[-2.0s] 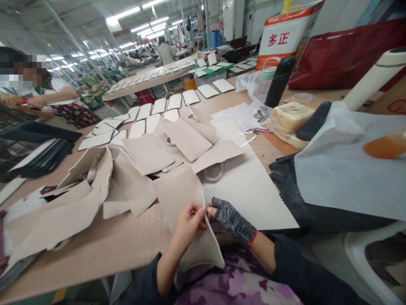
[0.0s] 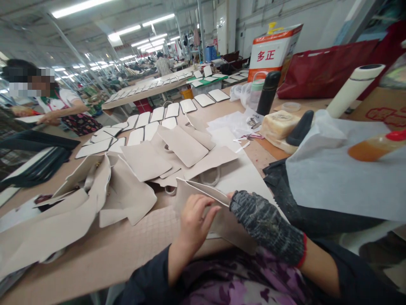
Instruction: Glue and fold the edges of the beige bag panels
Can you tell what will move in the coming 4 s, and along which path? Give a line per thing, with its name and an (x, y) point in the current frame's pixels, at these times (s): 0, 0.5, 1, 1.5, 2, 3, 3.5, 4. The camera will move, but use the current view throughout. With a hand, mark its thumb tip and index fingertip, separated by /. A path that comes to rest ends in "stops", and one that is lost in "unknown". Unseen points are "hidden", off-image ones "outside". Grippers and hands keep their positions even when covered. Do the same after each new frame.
beige bag panel: (216, 216) (225, 208) (222, 212) (225, 209) (226, 209) (265, 229) outside outside
beige bag panel with handle: (213, 159) (213, 159) (213, 159) (213, 159) (213, 159) (213, 159) (221, 156) (225, 190)
left hand: (215, 205)/(214, 202) (196, 194)/(201, 191) (215, 195)/(220, 190) (214, 190)/(220, 189) (235, 190)/(238, 186) (218, 188)/(221, 183) (195, 165)/(198, 163) (200, 195)/(202, 193)

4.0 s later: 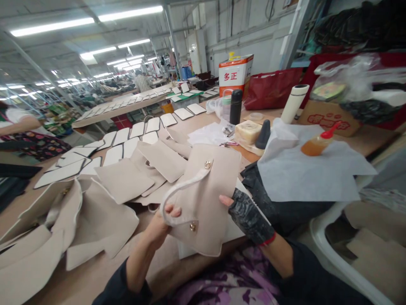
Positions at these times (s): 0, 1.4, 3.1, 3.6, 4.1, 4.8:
beige bag panel with handle: (204, 199) (205, 207) (225, 207) hidden hidden (376, 259)
beige bag panel with handle: (162, 160) (162, 160) (162, 160) (162, 160) (171, 168) (201, 211)
left hand: (183, 209)/(186, 206) (189, 206)/(183, 198) (205, 205)/(199, 193) (192, 178)/(185, 170) (170, 180)/(170, 177) (191, 234)/(193, 225)
right hand: (221, 194)/(217, 183) (220, 201)/(219, 196) (250, 226)/(242, 219) unknown

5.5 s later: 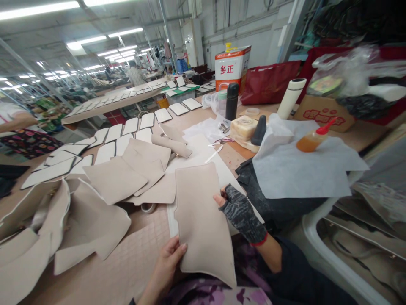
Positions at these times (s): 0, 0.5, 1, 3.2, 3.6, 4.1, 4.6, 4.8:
beige bag panel with handle: (203, 222) (209, 225) (211, 227) hidden (372, 258) stops
beige bag panel with handle: (173, 146) (173, 146) (173, 146) hidden (193, 194) (188, 212) (205, 224) (206, 222)
left hand: (189, 245)/(190, 234) (191, 251)/(196, 241) (194, 249)/(198, 238) unknown
right hand: (215, 194)/(219, 200) (222, 183)/(224, 190) (228, 176)/(222, 186) (241, 201)/(239, 201) (212, 189)/(205, 190) (214, 213)/(210, 206) (216, 182)/(218, 189) (218, 178)/(219, 190)

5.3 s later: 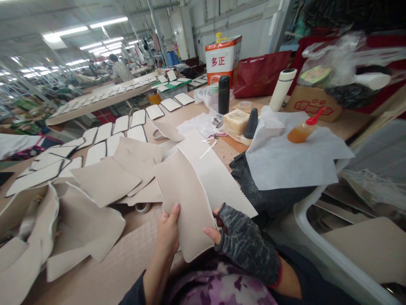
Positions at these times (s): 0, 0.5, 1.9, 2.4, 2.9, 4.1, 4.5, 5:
beige bag panel with handle: (187, 203) (187, 199) hidden hidden hidden (327, 236) stops
beige bag panel with handle: (168, 131) (168, 131) (168, 131) (171, 133) (175, 137) (184, 221) (187, 220) (182, 222)
left hand: (181, 204)/(182, 202) (179, 199)/(179, 198) (190, 159)/(195, 162) unknown
right hand: (208, 226)/(213, 217) (222, 211)/(223, 231) unknown

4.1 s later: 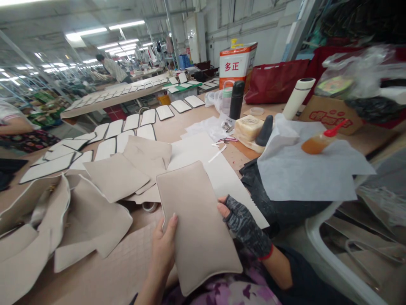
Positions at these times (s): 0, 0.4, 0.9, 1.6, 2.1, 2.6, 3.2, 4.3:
beige bag panel with handle: (197, 225) (200, 224) (196, 226) (190, 234) (187, 237) (185, 237) (185, 236) (204, 230)
left hand: (178, 215)/(177, 211) (182, 210)/(181, 206) (182, 212)/(181, 208) (203, 201)/(199, 209) (193, 201)/(194, 207) (192, 194)/(194, 201) (199, 211)/(196, 223) (190, 202)/(195, 192)
right hand: (219, 203)/(215, 206) (220, 188)/(218, 192) (217, 190)/(216, 195) (204, 201)/(206, 207) (209, 194)/(209, 197) (200, 209)/(204, 215) (198, 209)/(203, 219) (215, 202)/(205, 196)

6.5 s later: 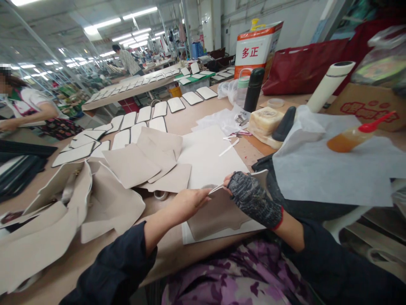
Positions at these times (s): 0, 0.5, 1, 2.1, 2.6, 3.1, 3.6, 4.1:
beige bag panel with handle: (222, 212) (220, 210) (220, 213) (216, 214) (215, 217) (214, 218) (216, 222) (223, 223)
left hand: (209, 200)/(214, 196) (204, 197)/(202, 204) (217, 198)/(219, 193) (207, 193)/(209, 196) (229, 194)/(229, 193) (219, 191)/(218, 197) (210, 197)/(209, 202) (203, 196)/(204, 201)
right hand: (228, 187)/(223, 186) (232, 191)/(226, 176) (236, 188)/(234, 186) (238, 184)/(236, 182) (239, 184)/(238, 189) (234, 187)/(237, 191) (220, 192)/(224, 194) (211, 194)/(214, 194)

